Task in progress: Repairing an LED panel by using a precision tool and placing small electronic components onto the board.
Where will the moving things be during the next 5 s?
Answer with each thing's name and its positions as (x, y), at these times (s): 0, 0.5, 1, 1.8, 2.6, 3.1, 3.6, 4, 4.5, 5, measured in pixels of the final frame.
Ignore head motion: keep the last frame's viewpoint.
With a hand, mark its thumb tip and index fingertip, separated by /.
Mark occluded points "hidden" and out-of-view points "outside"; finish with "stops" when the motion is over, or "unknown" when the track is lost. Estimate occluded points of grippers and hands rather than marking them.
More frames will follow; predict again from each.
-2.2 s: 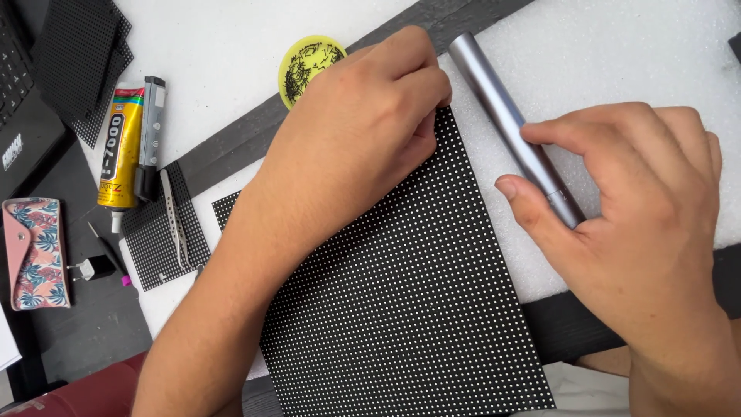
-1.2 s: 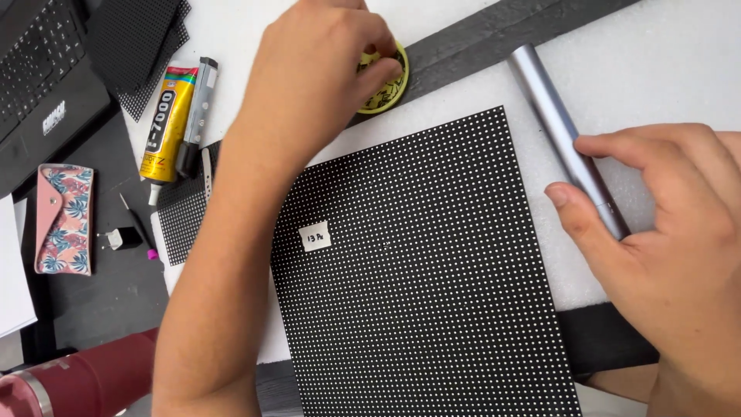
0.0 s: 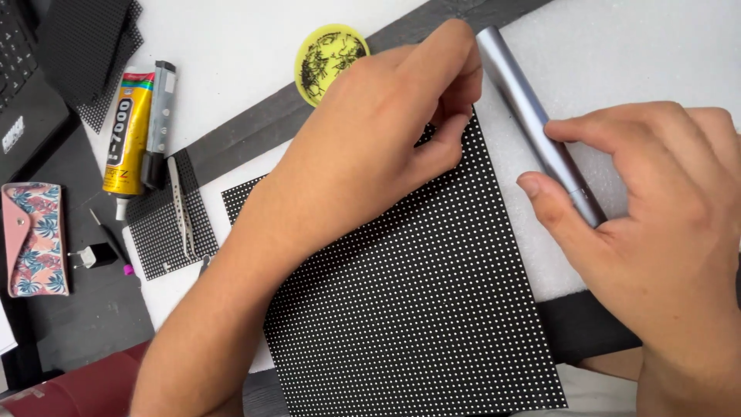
left hand: (449, 126)/(458, 101) (453, 127)/(476, 121) (473, 103)/(489, 127) (350, 56)/(370, 38) (321, 43)/(315, 43) (304, 52)/(306, 48) (407, 157)/(389, 159) (437, 182)/(419, 186) (437, 179)/(416, 193) (440, 164)/(425, 193)

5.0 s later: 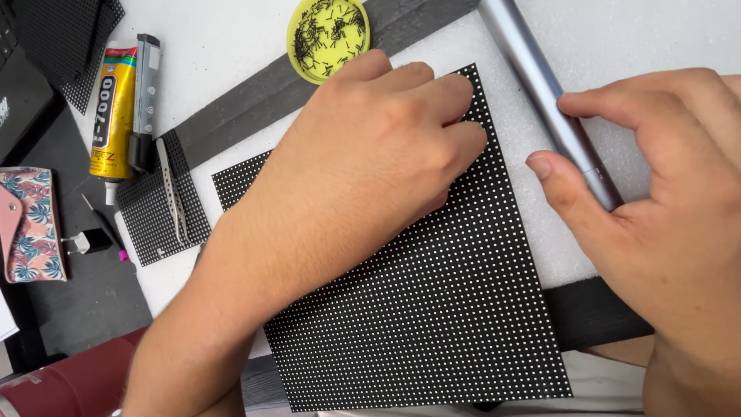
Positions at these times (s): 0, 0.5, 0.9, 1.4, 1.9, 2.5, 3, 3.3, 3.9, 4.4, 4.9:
left hand: (439, 142)/(422, 174) (445, 144)/(426, 181) (443, 148)/(418, 185) (317, 21)/(311, 27) (318, 16)/(309, 29) (322, 6)/(322, 29) (310, 17)/(338, 24) (332, 18)/(357, 26) (448, 102)/(468, 110) (481, 133)/(511, 138) (489, 131)/(524, 134)

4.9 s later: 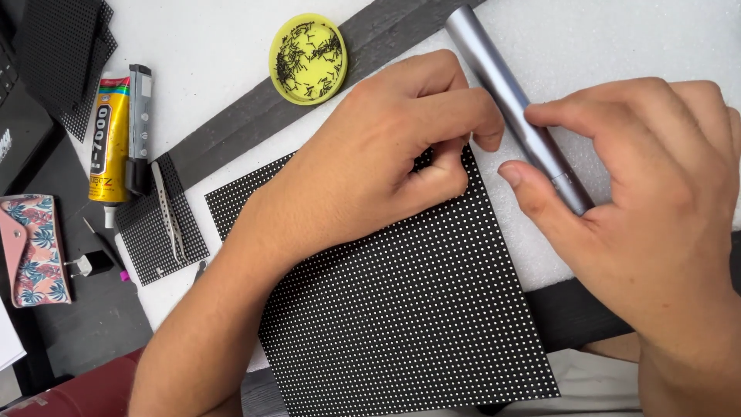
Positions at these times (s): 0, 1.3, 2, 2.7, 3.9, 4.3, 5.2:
silver pen-style electric screwdriver: (521, 111) (523, 112) (519, 113) (512, 117) (507, 118) (504, 121) hidden
left hand: (449, 152)/(480, 155) (487, 135)/(547, 109) (289, 53)/(295, 44) (286, 49)/(280, 59) (243, 87)/(235, 96) (293, 249)/(275, 213) (294, 233)/(291, 230)
right hand: (507, 152)/(540, 117) (517, 148)/(557, 125) (511, 154)/(538, 119) (508, 158)/(530, 121) (511, 166)/(526, 124) (508, 165)/(523, 126) unknown

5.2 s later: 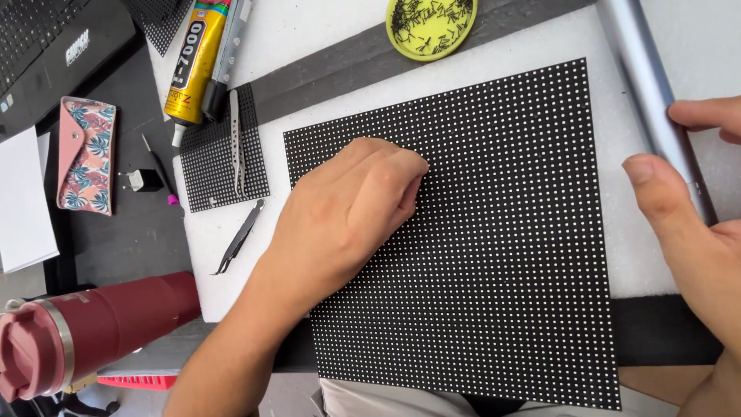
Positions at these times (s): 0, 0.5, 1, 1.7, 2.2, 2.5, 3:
left hand: (411, 176)/(414, 170) (410, 181)/(434, 165) (393, 150)/(402, 126) (404, 7)/(398, 19) outside outside outside

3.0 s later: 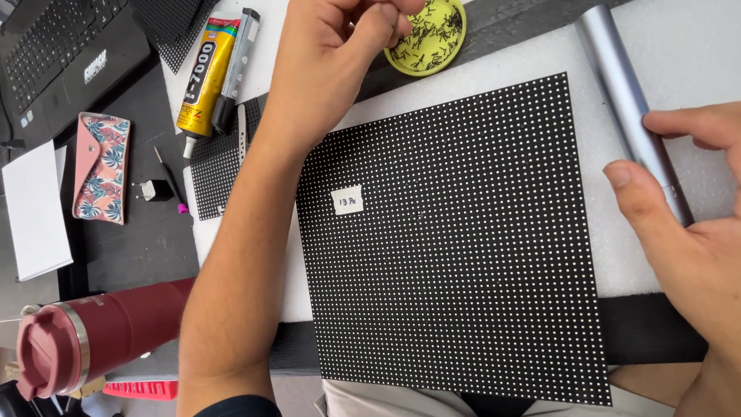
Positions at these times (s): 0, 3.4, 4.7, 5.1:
left hand: (390, 5)/(411, 12) (414, 133)/(429, 91) (441, 27)/(431, 30) (430, 15)/(421, 17)

